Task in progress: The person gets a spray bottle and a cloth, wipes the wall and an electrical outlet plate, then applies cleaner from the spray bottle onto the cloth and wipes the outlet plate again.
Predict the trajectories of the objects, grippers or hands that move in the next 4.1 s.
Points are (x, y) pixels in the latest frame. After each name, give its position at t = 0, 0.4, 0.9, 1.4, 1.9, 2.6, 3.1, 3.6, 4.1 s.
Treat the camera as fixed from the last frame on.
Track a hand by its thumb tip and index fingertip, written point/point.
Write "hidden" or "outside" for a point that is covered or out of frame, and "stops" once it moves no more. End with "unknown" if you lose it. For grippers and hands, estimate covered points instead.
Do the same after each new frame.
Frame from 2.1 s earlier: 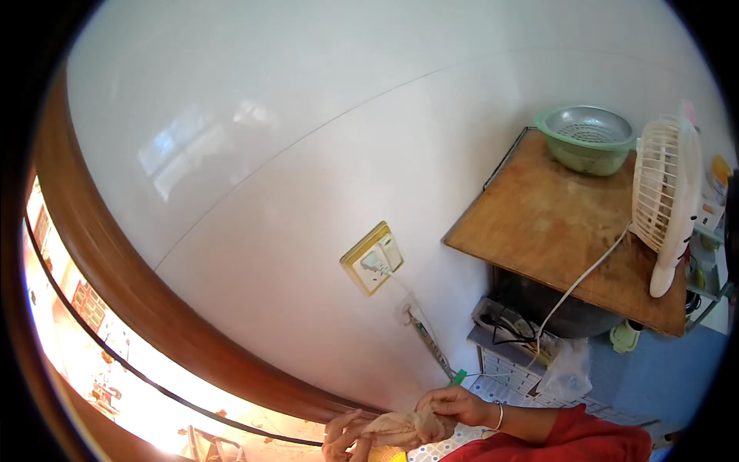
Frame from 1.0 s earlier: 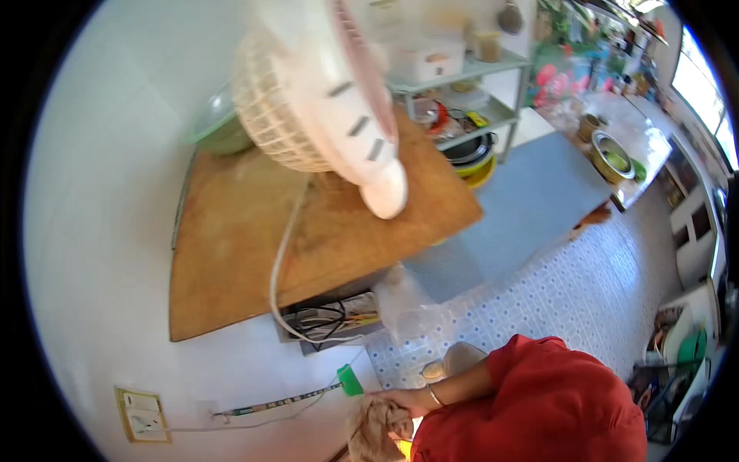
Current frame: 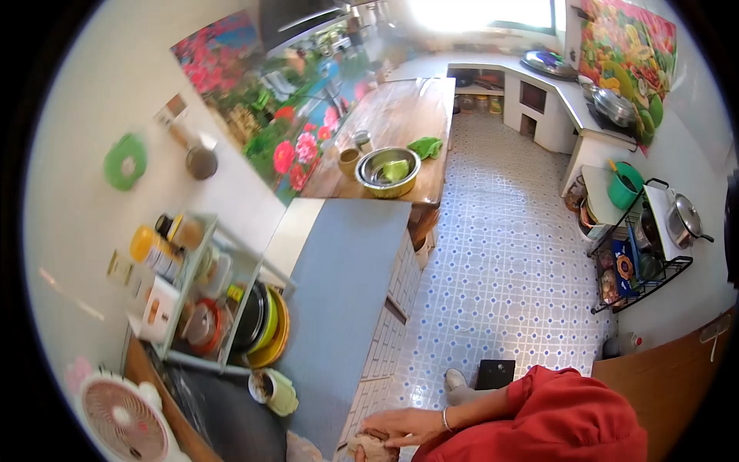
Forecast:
beige cloth: (372, 447) (394, 347) (415, 241) (465, 174) (473, 136) (463, 99) (457, 82) (444, 87) (442, 78)
left hand: (354, 445)/(364, 429) (374, 333)/(380, 347) (411, 227)/(416, 236) (470, 161)/(469, 170) (472, 130)/(471, 135) (464, 94)/(465, 99) (455, 80)/(456, 83) (440, 85)/(441, 87) (437, 78)/(441, 78)
right hand: (390, 447)/(366, 431) (446, 304)/(444, 305) (501, 295)/(503, 301) (538, 310)/(533, 315) (534, 178)/(531, 181) (539, 175)/(539, 180) (519, 108)/(520, 110) (483, 98)/(483, 101) (478, 91)/(479, 94)

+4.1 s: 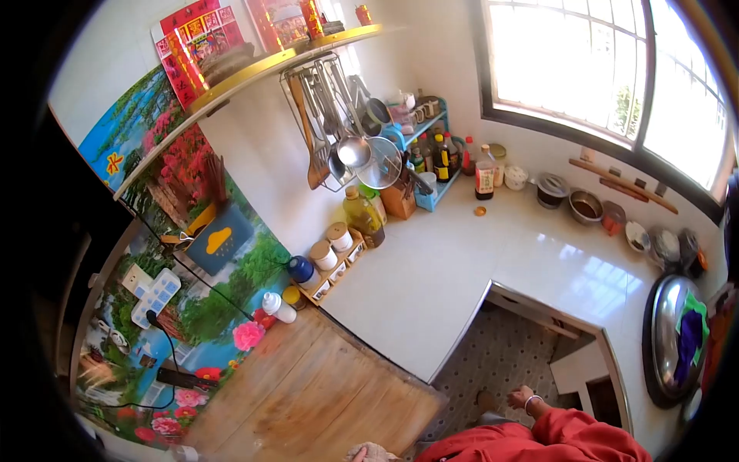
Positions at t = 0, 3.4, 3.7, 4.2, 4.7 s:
spray bottle with green trigger: (373, 203) (417, 267) (425, 268) stops
left hand: (363, 443)/(366, 454) (413, 326)/(426, 335) (413, 331)/(426, 338) (418, 331)/(429, 336) (414, 340)/(425, 344)
right hand: (508, 393)/(506, 398) (416, 269)/(419, 260) (433, 259)/(426, 248) (425, 272)/(400, 251) (429, 272)/(419, 255)

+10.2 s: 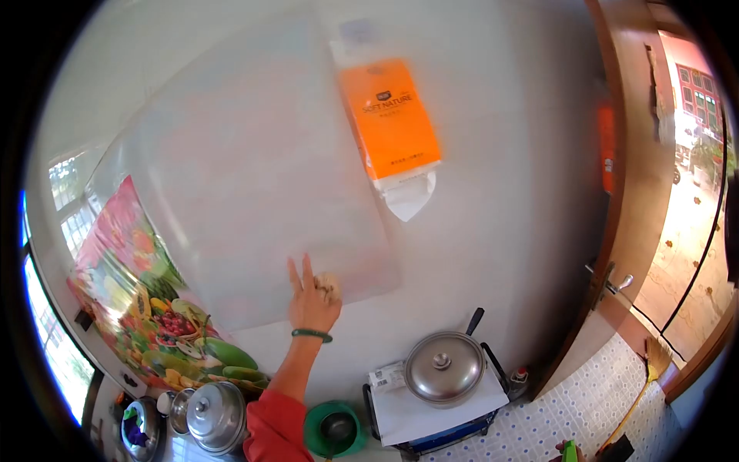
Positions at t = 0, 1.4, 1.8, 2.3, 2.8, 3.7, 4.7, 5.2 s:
beige cloth: (327, 286) (619, 413) (644, 381) (674, 328) (693, 320) hidden hidden hidden
left hand: (335, 298)/(307, 256) (622, 423)/(621, 408) (647, 389)/(647, 369) (674, 335)/(675, 327) (693, 326)/(695, 314) unknown

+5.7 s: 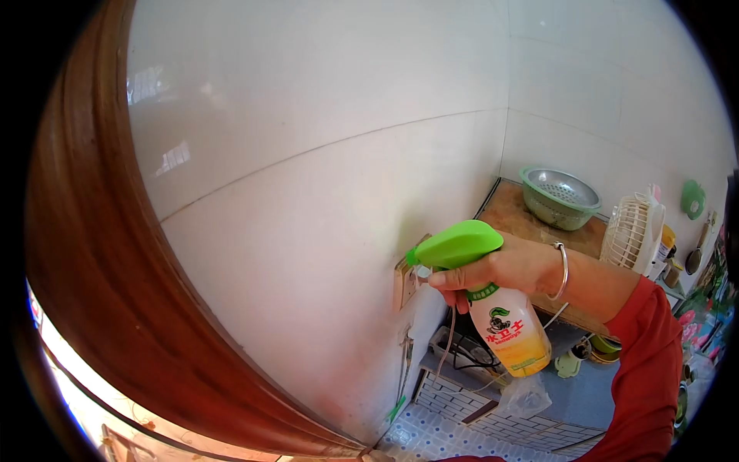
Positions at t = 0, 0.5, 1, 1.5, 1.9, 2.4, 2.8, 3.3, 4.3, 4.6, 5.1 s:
beige cloth: hidden hidden hidden hidden hidden hidden (387, 458) (389, 450) (456, 287) (426, 360) (485, 423)
spray bottle with green trigger: (498, 307) (487, 313) (478, 321) (484, 315) (484, 312) (490, 313) (566, 223) (554, 239) stops
left hand: outside/(364, 457) outside/(364, 452) outside/(368, 452) outside/(373, 458) outside/(370, 456) outside/(373, 458) outside/(375, 448) (404, 461)/(383, 431) (440, 297)/(458, 276) (413, 373)/(426, 355) (494, 433)/(490, 401)
right hand: (429, 284)/(435, 286) (427, 272)/(431, 284) (441, 253)/(438, 272) (450, 237)/(447, 259) (452, 241)/(449, 258) (464, 247)/(456, 259) (567, 171)/(557, 167) (553, 197)/(553, 202) (630, 263)/(646, 240) (628, 309)/(638, 282) (543, 412)/(532, 376)

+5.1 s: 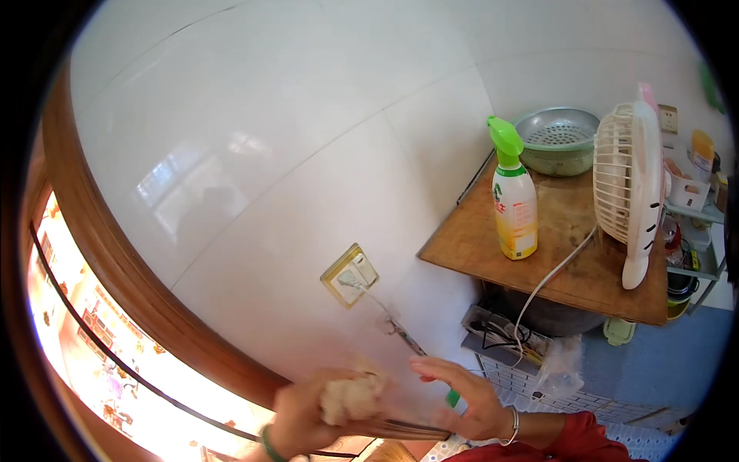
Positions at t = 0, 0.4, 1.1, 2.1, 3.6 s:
beige cloth: (351, 397) (390, 408) (442, 344) (370, 264) (340, 266)
left hand: (371, 412)/(356, 379) (400, 423)/(379, 393) (405, 429)/(391, 400) (322, 432)/(322, 424) (307, 428)/(306, 424)
right hand: (431, 410)/(421, 368) (424, 398)/(415, 373) (443, 342)/(441, 317) (387, 262)/(366, 237) (358, 261)/(336, 262)

